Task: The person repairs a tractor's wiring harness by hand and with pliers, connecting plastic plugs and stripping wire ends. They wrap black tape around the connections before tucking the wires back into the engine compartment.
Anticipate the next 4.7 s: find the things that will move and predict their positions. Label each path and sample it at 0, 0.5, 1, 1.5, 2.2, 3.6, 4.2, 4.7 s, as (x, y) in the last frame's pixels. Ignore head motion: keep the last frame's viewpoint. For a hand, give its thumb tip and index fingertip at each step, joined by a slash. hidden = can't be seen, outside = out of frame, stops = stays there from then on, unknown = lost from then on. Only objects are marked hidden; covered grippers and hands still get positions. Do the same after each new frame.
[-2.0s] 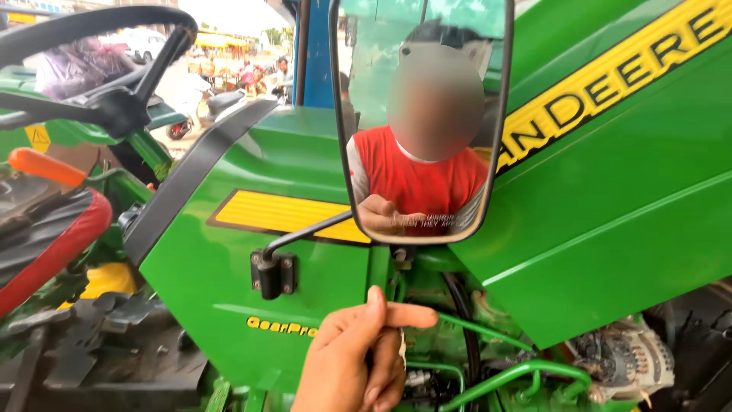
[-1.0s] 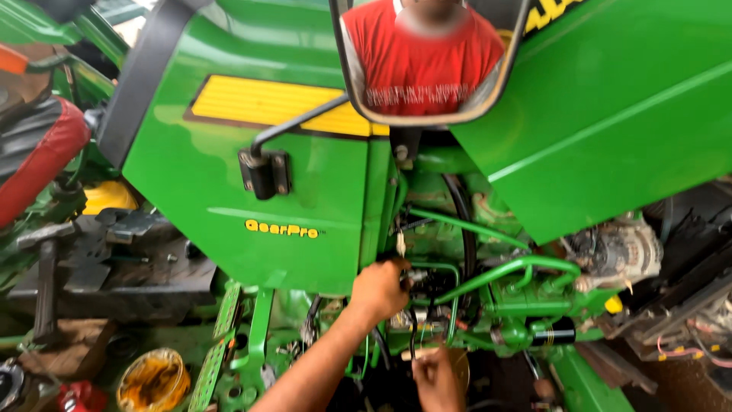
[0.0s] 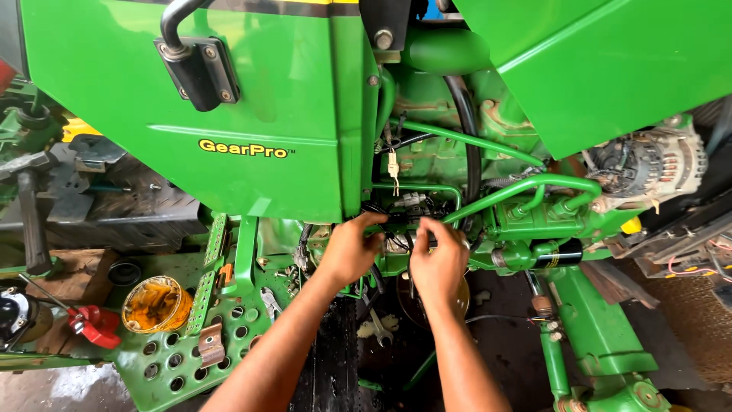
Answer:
blue-handled pliers: (272, 308) (272, 308) (272, 308) (272, 308) (272, 308) (283, 299) (348, 345) (436, 313)
cream plastic wire plug: (392, 166) (415, 172) (415, 168) (415, 174) (404, 166) stops
black wiring harness: (397, 227) (411, 236) (411, 236) (411, 236) (408, 234) (406, 216) (406, 216) (417, 241)
left hand: (379, 241)/(383, 222) (390, 165)/(398, 159) (401, 150)/(418, 161) (402, 172)/(419, 180) (385, 235)/(397, 222) unknown
right hand: (421, 230)/(423, 217) (408, 190)/(412, 173) (418, 181)/(412, 181) (413, 207)/(410, 199) (431, 245)/(431, 236) (291, 343)/(297, 318) (356, 353)/(365, 360) (443, 356)/(441, 355)

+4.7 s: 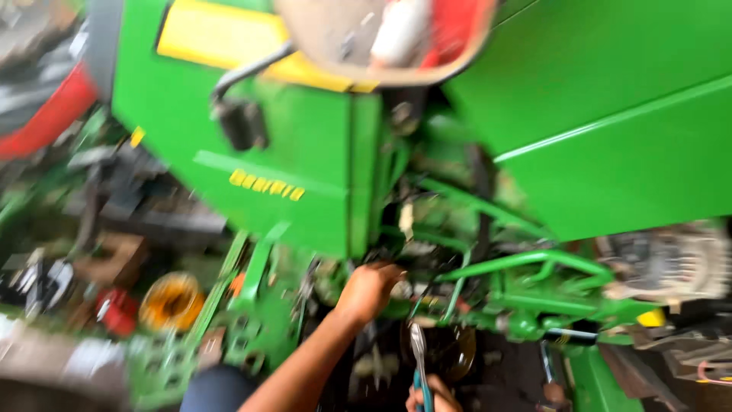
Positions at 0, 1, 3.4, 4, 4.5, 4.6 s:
blue-handled pliers: (421, 364) (424, 303) (259, 326) stops
black wiring harness: (409, 286) (397, 277) (394, 281) (399, 287) (405, 292) (406, 295)
left hand: (399, 289)/(406, 278) (398, 277)/(399, 276) (390, 293)/(401, 278) (396, 286)/(399, 278) (392, 296)/(397, 288) (388, 299)/(400, 284)
right hand: outside/(422, 410) (449, 341)/(441, 306) unknown

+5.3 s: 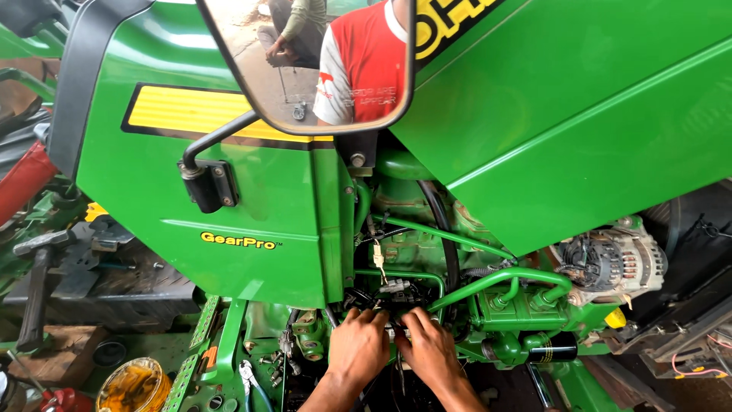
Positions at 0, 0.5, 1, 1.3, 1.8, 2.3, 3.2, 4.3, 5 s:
black wiring harness: (392, 322) (397, 327) (395, 330) (393, 326) (395, 316) (389, 316) (389, 319) (389, 311) (386, 308)
left hand: (381, 335)/(387, 318) (384, 343)/(384, 334) (386, 360)/(396, 330) (381, 339)/(386, 327) (392, 318)/(388, 308) (386, 315)/(386, 313) (392, 319)/(393, 322) (388, 319)/(383, 303) (390, 324)/(381, 295)
right hand: (401, 337)/(406, 325) (401, 341)/(403, 323) (404, 326)/(403, 322) (406, 324)/(405, 318) (403, 337)/(407, 329) (395, 325)/(397, 323) (395, 325)/(395, 311) (397, 313)/(398, 313) (394, 311)/(396, 311)

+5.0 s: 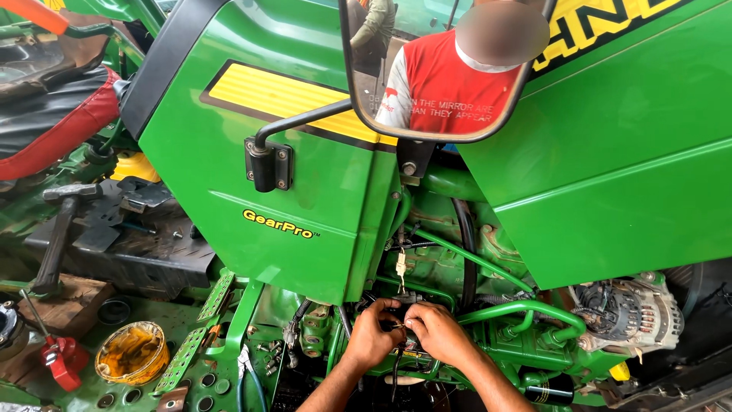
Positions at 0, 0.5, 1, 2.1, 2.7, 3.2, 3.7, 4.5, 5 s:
black wiring harness: (400, 318) (396, 320) (398, 321) (402, 333) (401, 336) (400, 330) (399, 333) (394, 327) (400, 331)
right hand: (408, 322)/(409, 323) (407, 322)/(408, 325) (411, 324)/(414, 331) (416, 328)/(421, 335) (409, 334)/(414, 339) (420, 335)/(405, 328) (408, 333)/(416, 339) (406, 349)/(410, 346) (419, 323)/(423, 333)

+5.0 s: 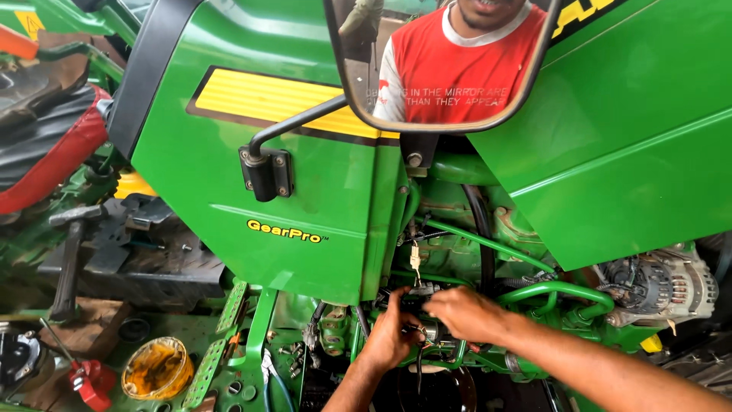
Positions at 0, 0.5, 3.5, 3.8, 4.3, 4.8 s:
black wiring harness: (413, 322) (411, 319) (420, 301) stops
left hand: (419, 335)/(406, 286) (420, 334)/(407, 286) outside outside outside/(405, 407) outside
right hand: (431, 312)/(437, 321) (423, 333)/(423, 329) unknown

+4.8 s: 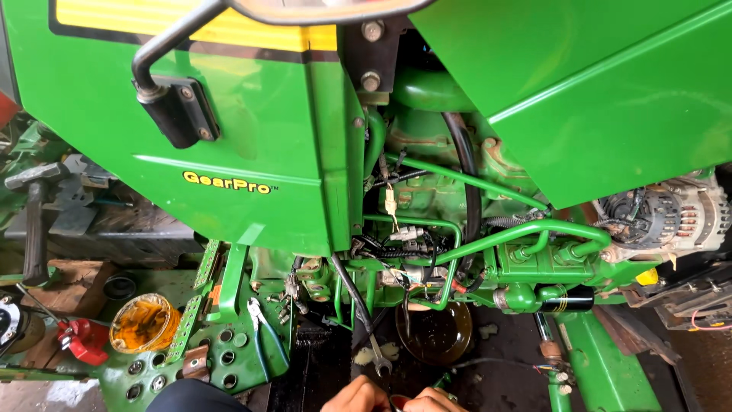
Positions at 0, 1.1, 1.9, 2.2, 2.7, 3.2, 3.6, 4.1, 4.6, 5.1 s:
roll of black tape: (396, 404) (434, 319) (439, 279) (424, 284) (400, 290) (403, 285) (399, 284) (398, 281) (398, 284) (403, 273)
black wiring harness: (398, 257) (403, 287) (403, 265) (397, 265) (393, 267) (392, 268) (391, 266) (389, 266) (388, 270) (391, 263)
left hand: (388, 402)/(376, 408) (392, 291)/(404, 275) (395, 272)/(396, 267) (391, 267)/(395, 262) (389, 270)/(389, 266) (389, 269)/(392, 253) (386, 268)/(390, 262) stops
right hand: outside/(408, 408) (445, 316)/(435, 319) (414, 279)/(429, 273) (403, 288)/(420, 272) (405, 301)/(409, 284) (403, 297)/(401, 284) (402, 290)/(397, 286) (399, 289)/(395, 282) (403, 294)/(400, 282) (408, 278)/(405, 268)

